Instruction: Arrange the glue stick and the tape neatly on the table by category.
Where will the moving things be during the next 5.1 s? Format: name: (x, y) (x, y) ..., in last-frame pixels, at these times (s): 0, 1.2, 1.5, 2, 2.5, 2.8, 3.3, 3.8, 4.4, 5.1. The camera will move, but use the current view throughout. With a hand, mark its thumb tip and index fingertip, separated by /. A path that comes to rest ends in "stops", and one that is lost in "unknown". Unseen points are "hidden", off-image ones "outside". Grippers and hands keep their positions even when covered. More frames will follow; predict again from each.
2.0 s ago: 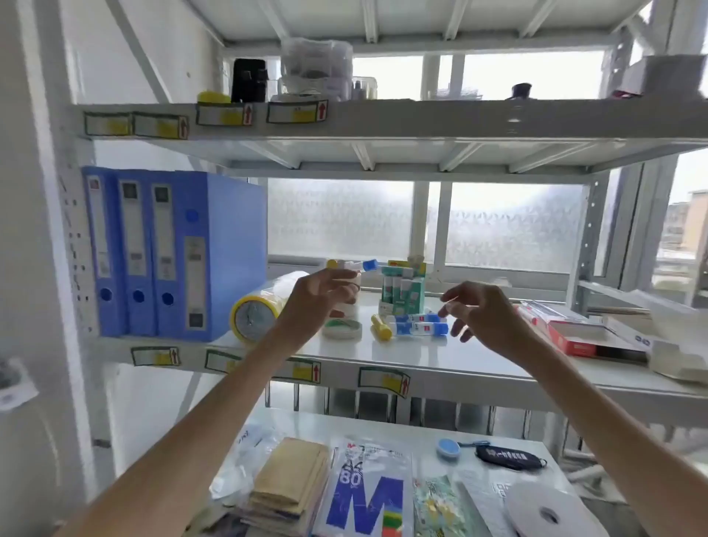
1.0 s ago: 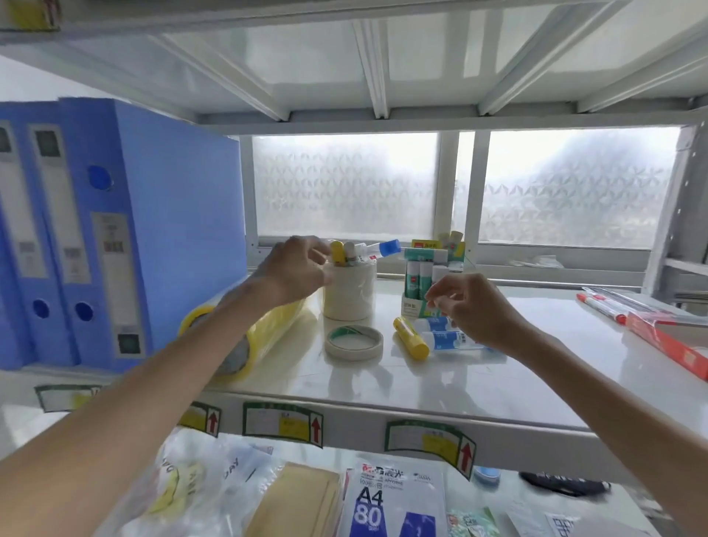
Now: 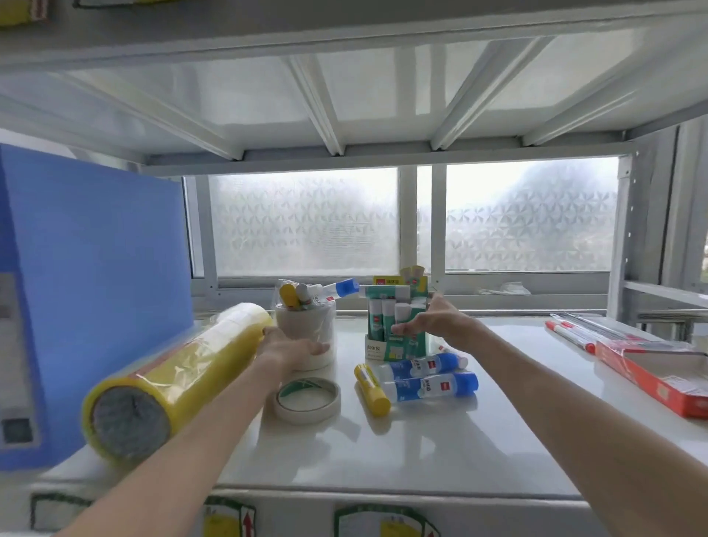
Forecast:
wrapped stack of white tape: (306, 330) (430, 323) (443, 323) (480, 329) stops
green glue stick display box: (396, 326) (582, 333) stops
thin white tape ring: (308, 400) (308, 400) (308, 400) (308, 400) (308, 400) (308, 400) (308, 400) (308, 400) (398, 403) (544, 409)
blue-capped liquid glue bottle: (431, 387) (431, 387) (431, 387) (431, 387) (469, 406) (512, 407) (617, 410) stops
blue-capped liquid glue bottle: (420, 368) (420, 368) (420, 368) (420, 368) (470, 378) (518, 388) (658, 416) stops
yellow glue stick: (372, 390) (372, 390) (372, 390) (372, 390) (372, 390) (372, 390) (428, 399) (492, 411) (565, 400) (565, 400)
left hand: (332, 341)/(276, 337) (451, 339)/(423, 323) (462, 340)/(437, 325) (497, 348)/(471, 329) (490, 402)/(452, 386) (604, 387)/(561, 376) (416, 352)/(402, 345) (486, 380)/(476, 374) (379, 369)/(344, 351) (557, 385)/(503, 384)
right hand: (391, 336)/(397, 314) (549, 369)/(528, 347) (565, 366)/(559, 354) (602, 383)/(586, 364) (626, 394)/(633, 404) (624, 399)/(626, 406) (624, 391)/(635, 414) (609, 392)/(606, 404) (616, 383)/(621, 393) (615, 385)/(628, 407)

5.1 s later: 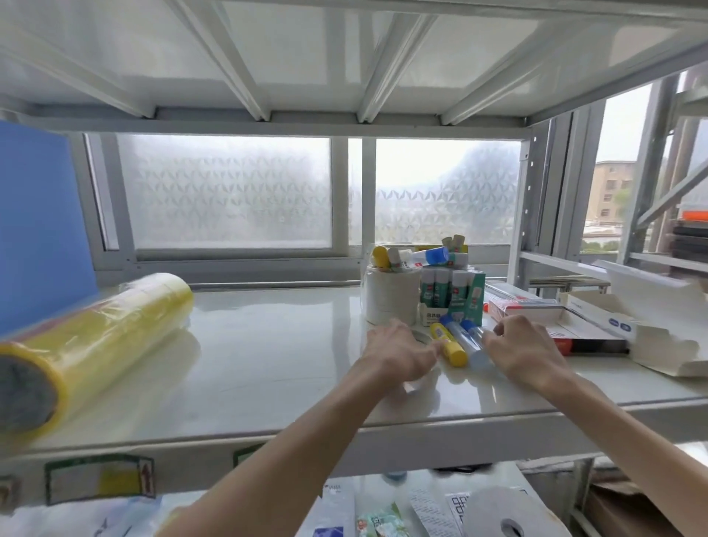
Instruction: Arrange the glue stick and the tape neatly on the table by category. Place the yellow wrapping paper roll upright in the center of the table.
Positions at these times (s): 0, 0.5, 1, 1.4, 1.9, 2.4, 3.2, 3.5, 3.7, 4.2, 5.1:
long yellow tape roll: (94, 347) (145, 340) (223, 330) (334, 322) (340, 323) stops
thin white tape ring: (423, 352) (407, 339) stops
blue-capped liquid glue bottle: (467, 342) (467, 342) (467, 342) (467, 342) (467, 342) (478, 340) (486, 315) (484, 315) (482, 315) (479, 320) (473, 316)
blue-capped liquid glue bottle: (481, 337) (481, 337) (481, 337) (481, 337) (481, 337) (491, 329) (504, 319) (502, 318) stops
right hand: (489, 333)/(497, 350) (278, 343)/(285, 353) (237, 307)/(233, 352) (352, 296)/(368, 335) (491, 345)/(508, 338) (489, 339)/(493, 316) (486, 352)/(485, 331) (492, 347)/(488, 325) (486, 350)/(484, 329) (577, 275)/(555, 249) (443, 246)/(450, 245)

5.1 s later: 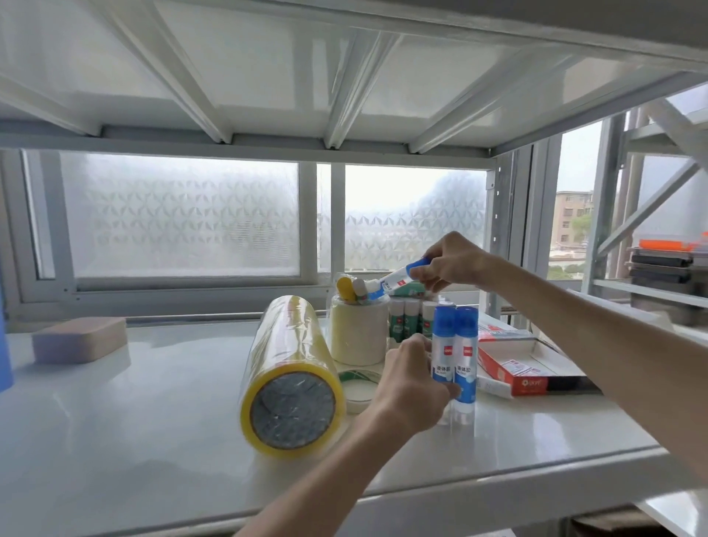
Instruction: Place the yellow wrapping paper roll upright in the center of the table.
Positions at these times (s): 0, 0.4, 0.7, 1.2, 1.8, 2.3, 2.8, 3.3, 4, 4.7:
blue-capped liquid glue bottle: (400, 278) (466, 248) (531, 317) (494, 361) (487, 358) stops
yellow glue stick: (423, 399) (423, 399) (423, 399) (424, 393) (425, 385) (412, 390) (397, 396) (380, 403) (363, 388) (365, 387)
small white glue stick: (494, 387) (494, 387) (494, 387) hidden hidden (523, 367) (576, 371) (446, 408) (385, 397) (388, 395)
left hand: (458, 384)/(446, 346) (461, 387)/(448, 353) (479, 386)/(460, 357) (478, 383)/(467, 363) (417, 402)/(425, 353) (429, 392)/(406, 391) (414, 388)/(406, 377) (372, 424)/(369, 428) (363, 423)/(358, 403) (360, 413)/(359, 409)
right hand: (412, 276)/(418, 275) (478, 221)/(478, 218) (525, 279)/(523, 275) (494, 385)/(491, 367) (497, 385)/(489, 389) (526, 366)/(530, 376) (569, 394)/(568, 388) (436, 434)/(439, 435) (380, 423)/(380, 411) (387, 424)/(385, 407)

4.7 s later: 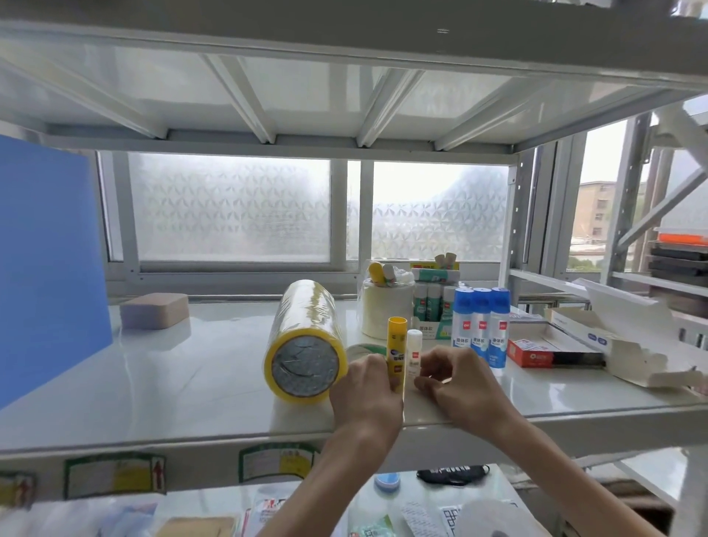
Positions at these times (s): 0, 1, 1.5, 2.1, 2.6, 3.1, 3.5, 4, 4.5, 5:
long yellow tape roll: (305, 338) (305, 338) (305, 338) (305, 338) (305, 338) (305, 338) (305, 338) (311, 341) (299, 302) (302, 267)
yellow glue stick: (396, 349) (356, 258) (373, 332) (196, 315) (163, 357) stops
yellow glue stick: (376, 273) (374, 266) (374, 261) (236, 298) (182, 352) (179, 351) (182, 346) stops
small white glue stick: (414, 357) (394, 354) stops
left hand: (392, 369)/(390, 367) (351, 245)/(342, 218) (365, 308)/(370, 282) (198, 301)/(208, 277) (176, 372)/(178, 345) (183, 380)/(181, 352) (129, 380)/(122, 345) (315, 277)/(292, 320) (311, 304)/(294, 315) (308, 318)/(291, 287)
right hand: (412, 379)/(411, 367) (389, 245)/(384, 240) (377, 261)/(370, 252) (251, 283)/(245, 271) (189, 336)/(184, 322) (185, 346)/(187, 320) (277, 254)/(273, 247) (308, 309)/(337, 330) (288, 296)/(302, 309) (294, 300)/(322, 276)

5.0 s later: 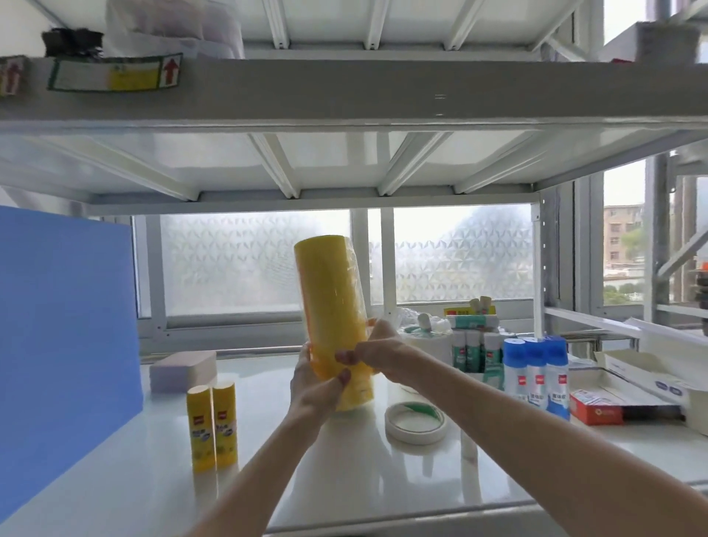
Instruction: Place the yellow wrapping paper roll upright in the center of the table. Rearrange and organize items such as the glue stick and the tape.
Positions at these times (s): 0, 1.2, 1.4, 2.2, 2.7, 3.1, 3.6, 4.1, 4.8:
thin white tape ring: (416, 423) (416, 423) (416, 423) (416, 423) (417, 424) (376, 423) (373, 417) stops
small white glue stick: (469, 447) (469, 447) (469, 447) (469, 447) (469, 447) (469, 447) (467, 413) (416, 409) (421, 403)
green glue stick with white cap: (425, 323) (425, 323) (425, 323) (425, 323) (425, 323) (427, 318) (430, 309) (439, 405) (456, 303)
left hand: (347, 376)/(326, 343) (363, 375)/(328, 356) (352, 388)/(330, 356) (295, 312)/(303, 325) (406, 427)/(405, 416) (363, 415)/(359, 416) (501, 441)/(479, 416) (429, 435)/(417, 415) (447, 428)/(429, 419)
right hand: (332, 358)/(358, 329) (364, 317)/(346, 334) (367, 315)/(350, 332) (375, 290)/(364, 312) (433, 286)/(435, 293) (424, 319)/(420, 319) (440, 284)/(431, 285) (446, 382)/(432, 387) (465, 287)/(460, 286)

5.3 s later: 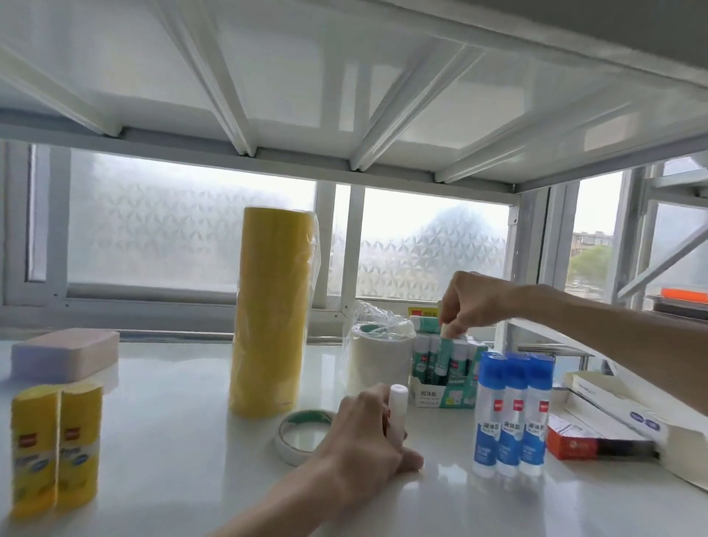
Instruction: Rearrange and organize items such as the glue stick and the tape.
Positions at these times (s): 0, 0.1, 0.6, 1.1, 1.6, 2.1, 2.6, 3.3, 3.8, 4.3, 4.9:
green glue stick with white cap: (445, 352) (439, 360) (431, 367) (436, 367) (436, 367) (436, 367) (436, 370) (422, 365) stops
green glue stick with white cap: (429, 326) (429, 326) (435, 326) (440, 327) (440, 327) (457, 289) (474, 297) (441, 362) stops
left hand: (425, 458)/(400, 423) (418, 456)/(401, 418) (423, 456)/(397, 432) (424, 456)/(396, 426) (428, 457)/(401, 420) (429, 300)/(428, 291) (456, 352)/(450, 339) (429, 351)/(434, 335) (432, 336)/(435, 324) (349, 290)/(365, 296) (372, 325)/(384, 334)
right hand: (445, 336)/(446, 333) (437, 344)/(438, 338) (428, 356)/(428, 348) (441, 315)/(442, 315) (447, 335)/(445, 325) (472, 287)/(469, 279) (480, 277)/(476, 270) (445, 350)/(438, 336) (464, 326)/(453, 321) (493, 318)/(477, 322) (391, 333)/(405, 331)

